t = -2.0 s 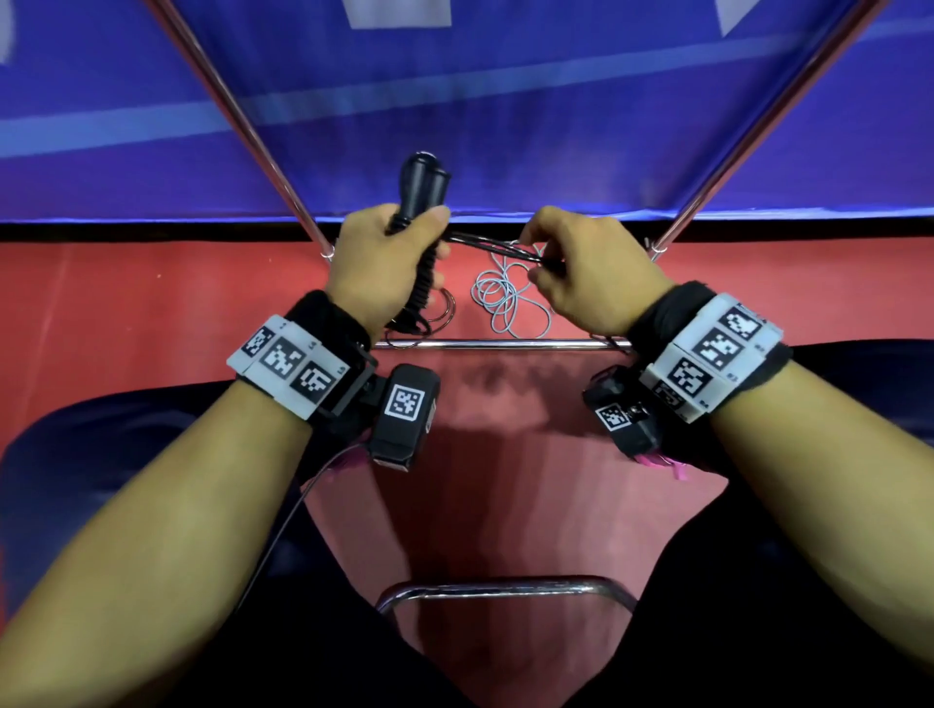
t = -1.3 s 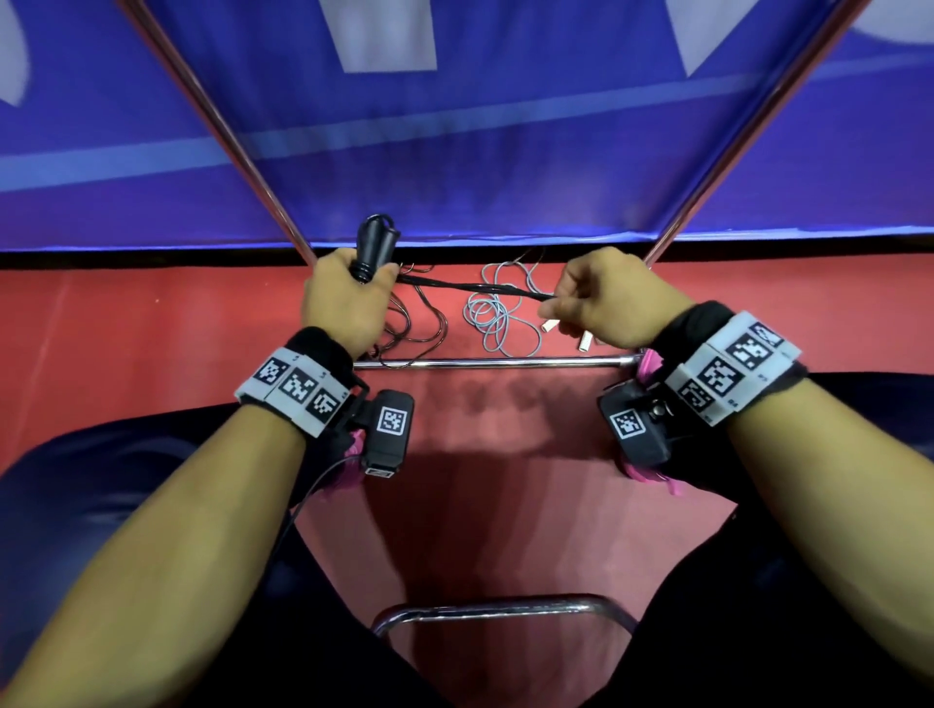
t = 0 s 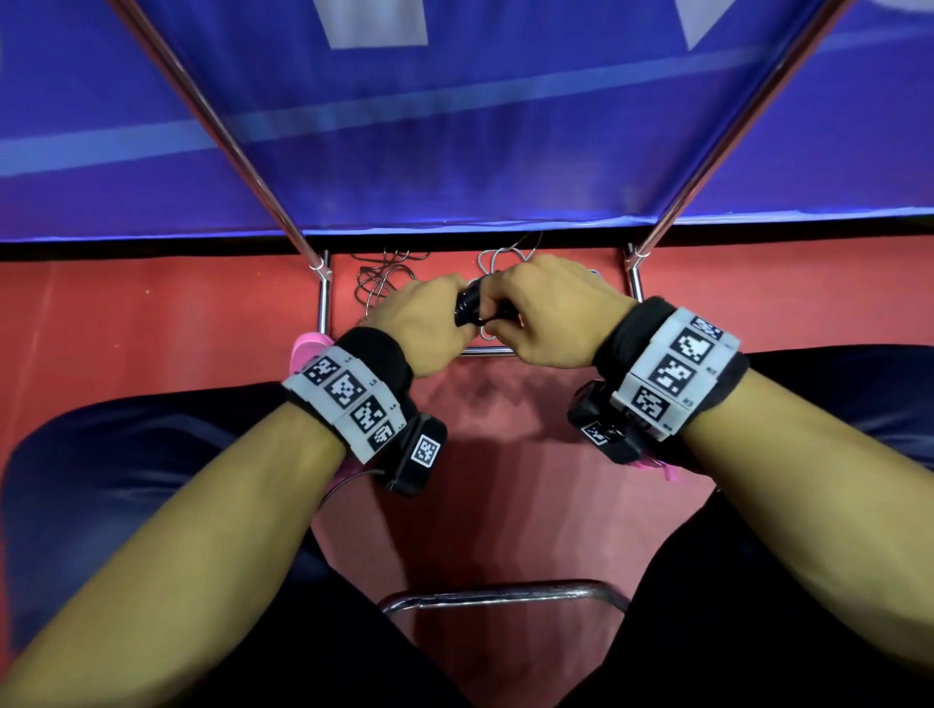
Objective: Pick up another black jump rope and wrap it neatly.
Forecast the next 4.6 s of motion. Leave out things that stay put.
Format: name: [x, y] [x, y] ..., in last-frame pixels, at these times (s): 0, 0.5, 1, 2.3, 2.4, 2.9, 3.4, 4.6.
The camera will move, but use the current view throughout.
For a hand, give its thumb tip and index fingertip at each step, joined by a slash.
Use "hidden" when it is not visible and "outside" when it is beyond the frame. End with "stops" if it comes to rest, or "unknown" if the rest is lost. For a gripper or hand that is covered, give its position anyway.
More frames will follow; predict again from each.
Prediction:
black jump rope: [470, 304] [525, 351] [486, 304] [468, 291] [469, 296] [451, 257] [488, 309] [475, 292]
left hand: [479, 327]/[470, 315] [539, 348]/[501, 372] [509, 258]/[510, 288] [490, 249]/[482, 270] [502, 256]/[485, 269] [480, 264]/[461, 262] [499, 330]/[482, 315] [499, 241]/[502, 253]
right hand: [493, 325]/[488, 320] [502, 342]/[540, 303] [506, 258]/[525, 271] [492, 269]/[522, 299] [491, 269]/[519, 301] [516, 287]/[513, 291] [503, 321]/[500, 321] [490, 282]/[510, 284]

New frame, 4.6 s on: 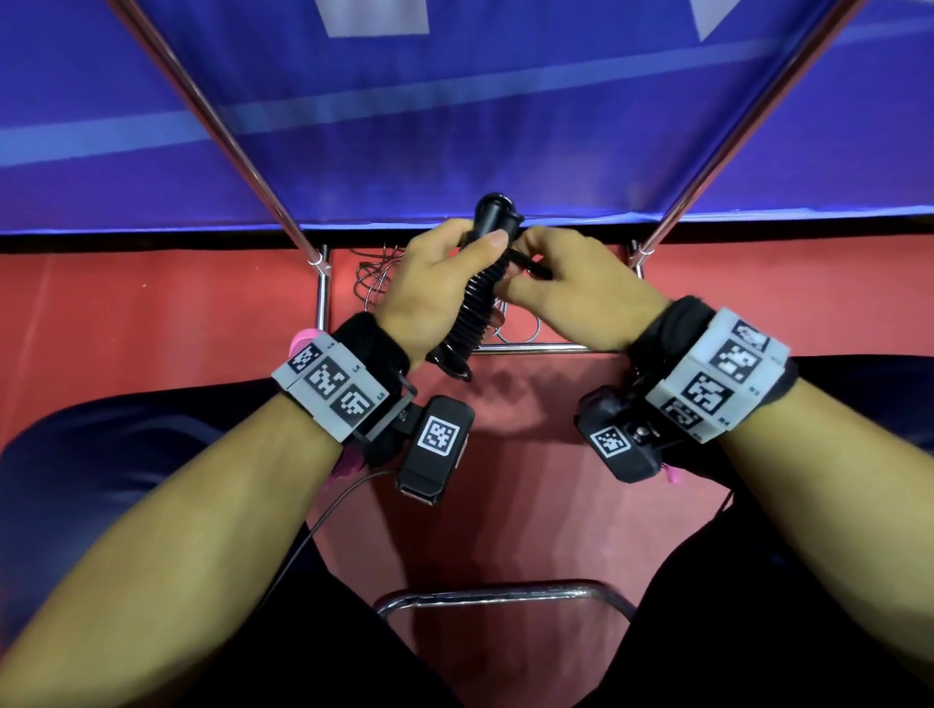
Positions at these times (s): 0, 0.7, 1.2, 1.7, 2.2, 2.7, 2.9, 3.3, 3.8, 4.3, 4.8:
black jump rope: [476, 292] [448, 266] [437, 256] [429, 238] [432, 218] [445, 226] [431, 237] [468, 279] [481, 243] [478, 233] [495, 232]
left hand: [501, 240]/[504, 252] [441, 201]/[473, 232] [429, 200]/[462, 224] [405, 178]/[435, 197] [396, 169]/[405, 191] [425, 187]/[431, 206] [423, 193]/[422, 206] [484, 229]/[478, 243] [512, 246]/[497, 236] [487, 247]/[475, 230] [505, 243]/[501, 182]
right hand: [491, 283]/[512, 284] [494, 233]/[528, 174] [470, 326]/[499, 311] [476, 267]/[517, 274] [427, 283]/[478, 256] [434, 293]/[499, 275] [434, 328]/[462, 304] [505, 286]/[500, 246] [508, 238]/[531, 259] [495, 233]/[476, 227] [513, 200]/[505, 197]

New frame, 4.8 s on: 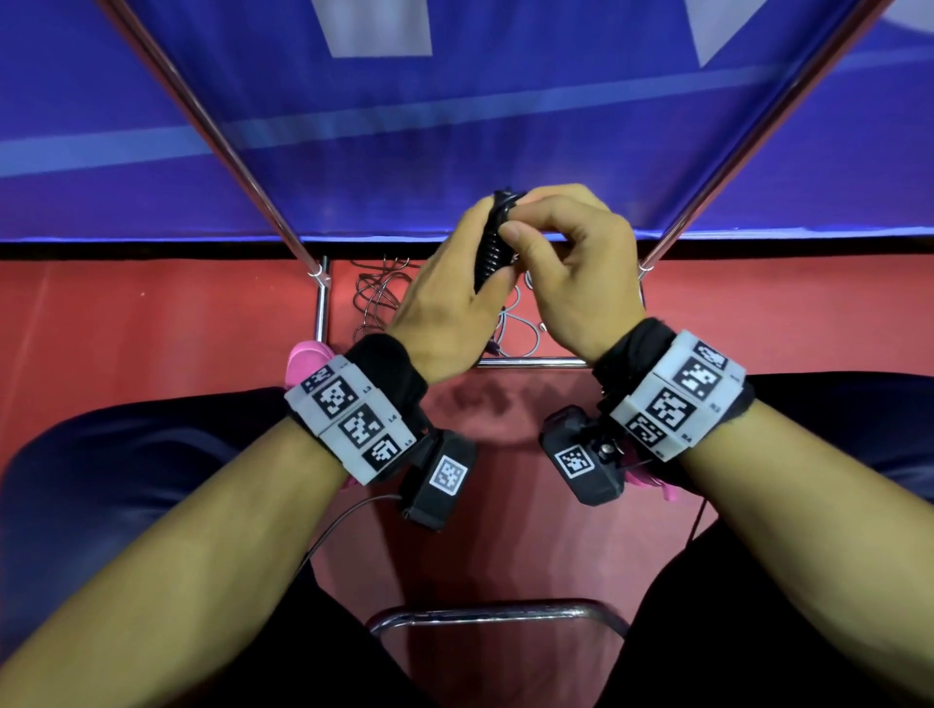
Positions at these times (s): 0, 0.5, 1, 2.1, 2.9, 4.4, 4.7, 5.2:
black jump rope: [495, 254] [487, 280] [487, 290] [491, 303] [487, 301] [512, 295] [500, 283] [498, 296]
left hand: [505, 265]/[501, 204] [493, 222]/[498, 223] [490, 236]/[481, 235] [491, 239]/[490, 229] [493, 227]/[511, 205] [499, 327]/[520, 273] [498, 312]/[509, 277] [496, 311]/[509, 288]
right hand: [514, 223]/[505, 221] [517, 218]/[512, 204] [507, 232]/[513, 218] [499, 245]/[502, 223] [501, 239]/[524, 226] [515, 291]/[543, 300] [507, 295]/[535, 312] [501, 290]/[528, 330]

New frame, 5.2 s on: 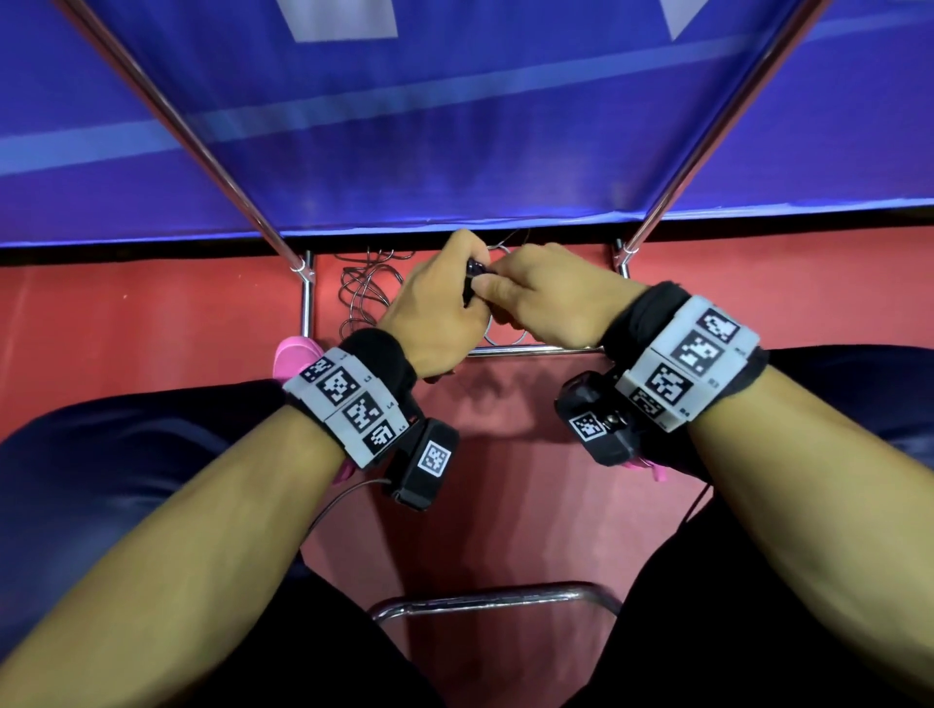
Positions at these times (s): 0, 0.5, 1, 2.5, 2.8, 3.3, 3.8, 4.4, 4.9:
black jump rope: [473, 280] [451, 264] [451, 269] hidden hidden hidden hidden hidden hidden
left hand: [472, 297]/[485, 272] [476, 268]/[455, 259] [482, 288]/[498, 261] unknown

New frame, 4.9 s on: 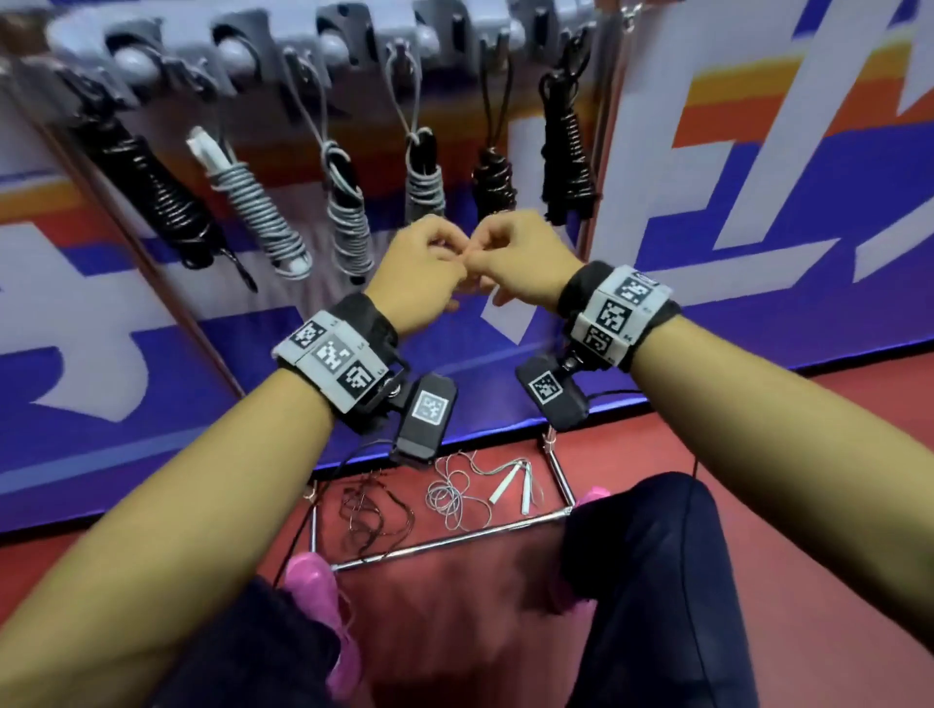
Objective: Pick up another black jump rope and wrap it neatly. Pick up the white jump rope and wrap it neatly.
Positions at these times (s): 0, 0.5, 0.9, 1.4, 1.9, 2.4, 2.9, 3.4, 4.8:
white jump rope with grey cord: [482, 489] [482, 489] [482, 489] [482, 489] [481, 491] [444, 494] [417, 529] [414, 391] [359, 436]
left hand: [457, 283]/[464, 266] [372, 443]/[377, 440] [406, 490]/[410, 487] [428, 510]/[434, 508] [437, 529]/[441, 527] [430, 504]/[433, 514] [442, 503]/[426, 517] [405, 439]/[403, 428] [367, 471]/[360, 480]
right hand: [471, 280]/[469, 279] [432, 444]/[432, 447] [483, 489]/[477, 492] [497, 490]/[517, 486] [482, 515]/[496, 503] [455, 519]/[447, 515] [422, 527]/[449, 543] [387, 449]/[409, 462] [440, 458]/[452, 483]

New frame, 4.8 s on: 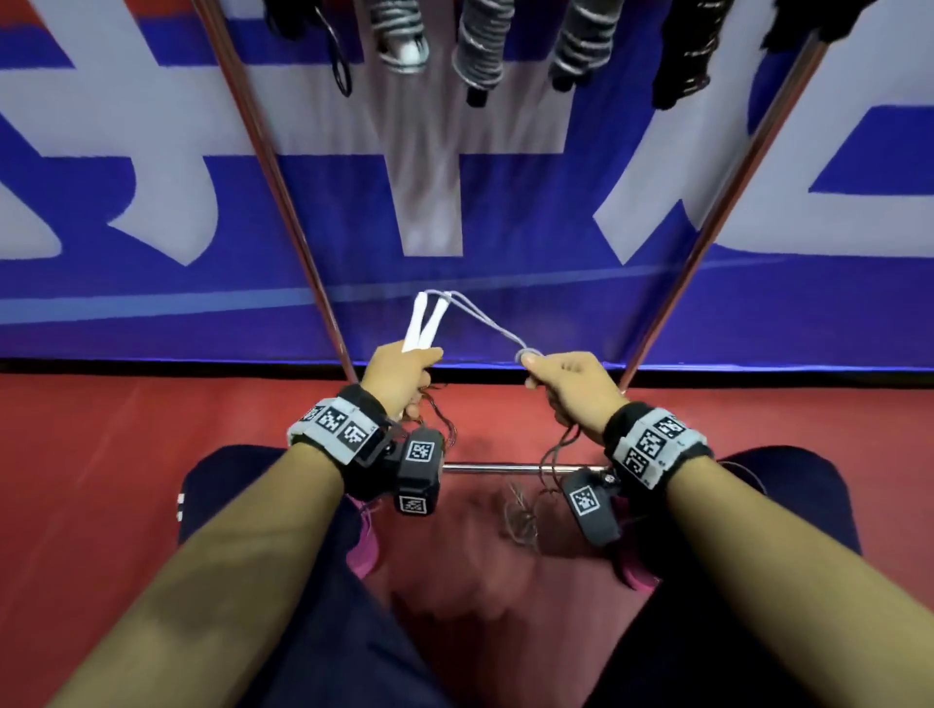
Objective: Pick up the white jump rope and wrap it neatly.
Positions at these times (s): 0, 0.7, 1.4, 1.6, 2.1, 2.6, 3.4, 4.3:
white jump rope with grey cord: [429, 324] [489, 378] [495, 369] [477, 357] [455, 370] [490, 385] [496, 360] [505, 398]
left hand: [438, 355]/[430, 362] [490, 406]/[476, 421] [494, 398]/[489, 410] [481, 362]/[475, 390] [456, 352]/[463, 374] [479, 376]/[469, 422] [460, 337]/[481, 392] [472, 381]/[462, 408]
right hand: [524, 358]/[533, 389] [498, 413]/[516, 353] [524, 352]/[517, 376] [496, 375]/[503, 397] [455, 422]/[463, 453] [512, 443]/[515, 444] [492, 380]/[503, 399] [481, 450]/[476, 449]

